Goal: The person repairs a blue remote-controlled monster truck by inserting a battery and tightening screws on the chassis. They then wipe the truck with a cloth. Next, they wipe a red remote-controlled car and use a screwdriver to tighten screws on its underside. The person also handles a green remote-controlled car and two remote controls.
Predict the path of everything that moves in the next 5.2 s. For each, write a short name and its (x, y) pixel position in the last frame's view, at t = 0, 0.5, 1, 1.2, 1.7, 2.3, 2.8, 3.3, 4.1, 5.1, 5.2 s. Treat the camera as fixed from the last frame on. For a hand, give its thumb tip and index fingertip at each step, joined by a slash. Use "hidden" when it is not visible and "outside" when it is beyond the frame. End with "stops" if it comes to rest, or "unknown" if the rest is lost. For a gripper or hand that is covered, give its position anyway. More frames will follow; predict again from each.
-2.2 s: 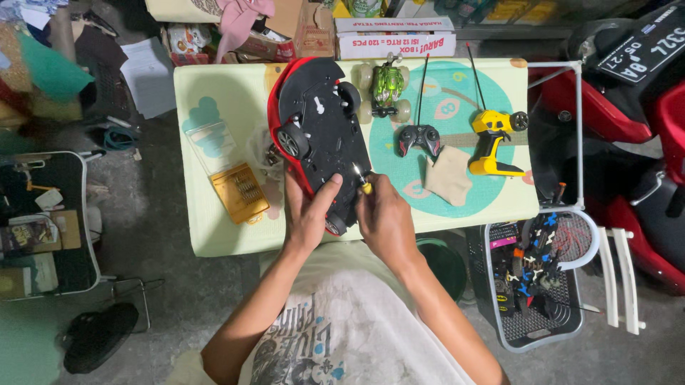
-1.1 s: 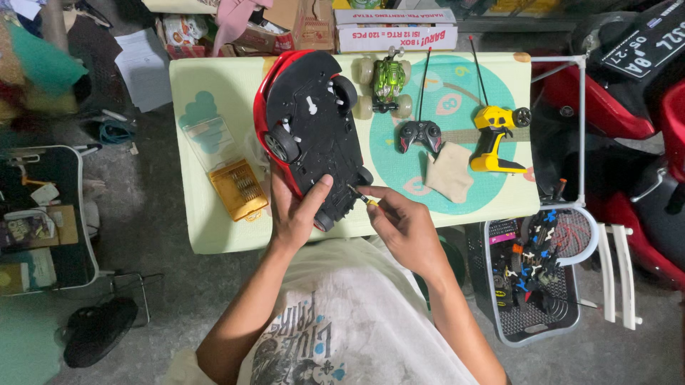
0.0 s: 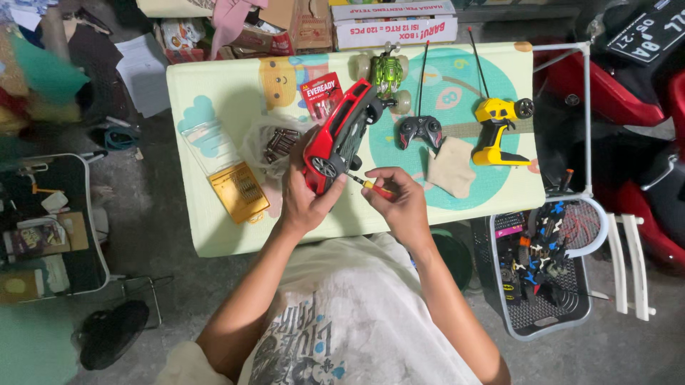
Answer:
red remote-controlled car: (340, 137) (343, 145) (350, 144) (350, 144) (360, 141) (370, 138) (365, 143) (345, 142) (331, 141) (309, 153) (317, 158)
red and yellow screwdriver: (374, 187) (380, 182) (421, 180) (416, 179) (423, 173) (422, 175) (414, 170) (424, 171) (420, 180) stops
left hand: (343, 176)/(314, 131) (351, 178)/(330, 144) (366, 173)/(339, 152) (369, 174)/(337, 152) (378, 172)/(343, 147) (386, 173)/(354, 145) (382, 175)/(349, 147) (365, 170)/(333, 147) (324, 175)/(323, 143) (332, 198)/(311, 175) (334, 200)/(314, 177)
right hand: (365, 189)/(368, 176) (384, 181)/(382, 173) (416, 181)/(416, 167) (416, 176)/(417, 165) (418, 175)/(416, 162) (415, 178)/(417, 162) (415, 173)/(413, 164) (416, 173)/(417, 164) (464, 175)/(443, 171) (427, 200)/(403, 194) (418, 193)/(400, 192)

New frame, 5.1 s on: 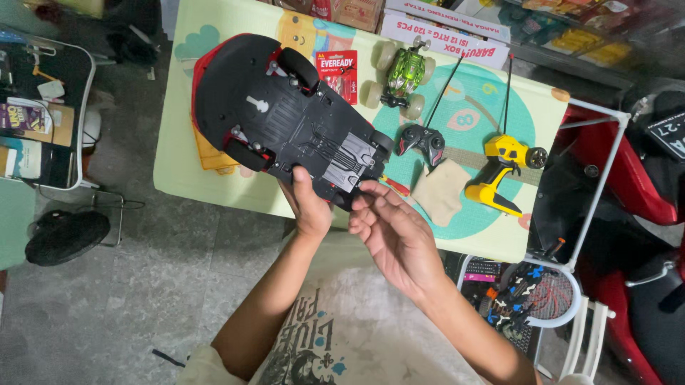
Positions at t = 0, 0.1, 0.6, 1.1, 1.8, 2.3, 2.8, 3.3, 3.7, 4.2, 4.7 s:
red remote-controlled car: (291, 120) (293, 125) (318, 138) (367, 140) (406, 176) (358, 136) (350, 134) (317, 110) (289, 84) (270, 77) (267, 72)
left hand: (297, 172)/(288, 144) (299, 174)/(291, 148) (326, 187)/(305, 159) (372, 188)/(326, 137) (402, 204)/(404, 148) (359, 173)/(323, 126) (344, 164)/(306, 113) (315, 137)/(291, 84) (294, 123)/(253, 69) (291, 134)/(274, 97) (287, 124)/(287, 96)
right hand: (382, 201)/(363, 188) (378, 193)/(362, 187) (385, 177)/(373, 176) (392, 165)/(368, 154) (401, 161)/(378, 145) (374, 160)/(358, 158) (335, 139)/(325, 126) (317, 114)/(309, 103) (324, 119)/(312, 115) (347, 129)/(337, 130) (360, 130)/(340, 126)

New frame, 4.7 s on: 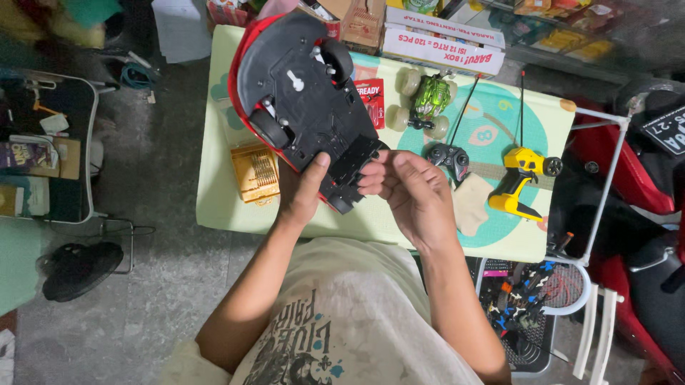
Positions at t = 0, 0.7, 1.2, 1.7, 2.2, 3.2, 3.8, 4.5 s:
red remote-controlled car: (304, 109) (336, 132) (350, 142) (358, 155) (358, 162) (366, 168) (379, 164) (360, 145)
beige cloth: (471, 203) (471, 203) (471, 203) (471, 203) (471, 203) (497, 211) (398, 190) (361, 216)
left hand: (323, 158)/(318, 127) (342, 166)/(353, 143) (325, 153)/(355, 144) (330, 157)/(368, 153) (330, 164)/(366, 164) (353, 203)/(369, 178) (373, 223)/(366, 160) (333, 172)/(335, 140)
right hand: (399, 163)/(379, 159) (408, 173)/(402, 158) (426, 205)/(422, 186) (422, 205)/(418, 187) (402, 204)/(406, 184) (501, 211)/(509, 203) (397, 228)/(381, 196) (382, 250)/(361, 223)

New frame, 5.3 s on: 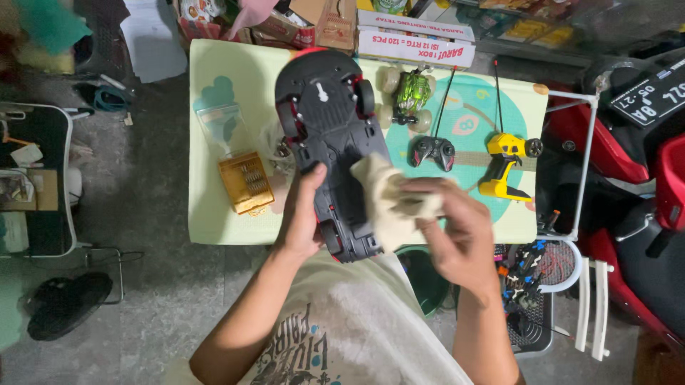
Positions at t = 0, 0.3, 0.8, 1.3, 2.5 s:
red remote-controlled car: (334, 152) (369, 157) (355, 156) (362, 175) (364, 192)
beige cloth: (392, 201) (414, 145) (434, 179) (418, 182) (418, 182)
left hand: (322, 169)/(337, 149) (343, 170)/(349, 141) (331, 157)/(349, 143) (352, 176)/(354, 163) (351, 184)/(358, 179)
right hand: (419, 214)/(409, 201) (426, 173)/(428, 141) (442, 177)/(438, 168) (375, 232)/(381, 212) (382, 211)/(380, 195)

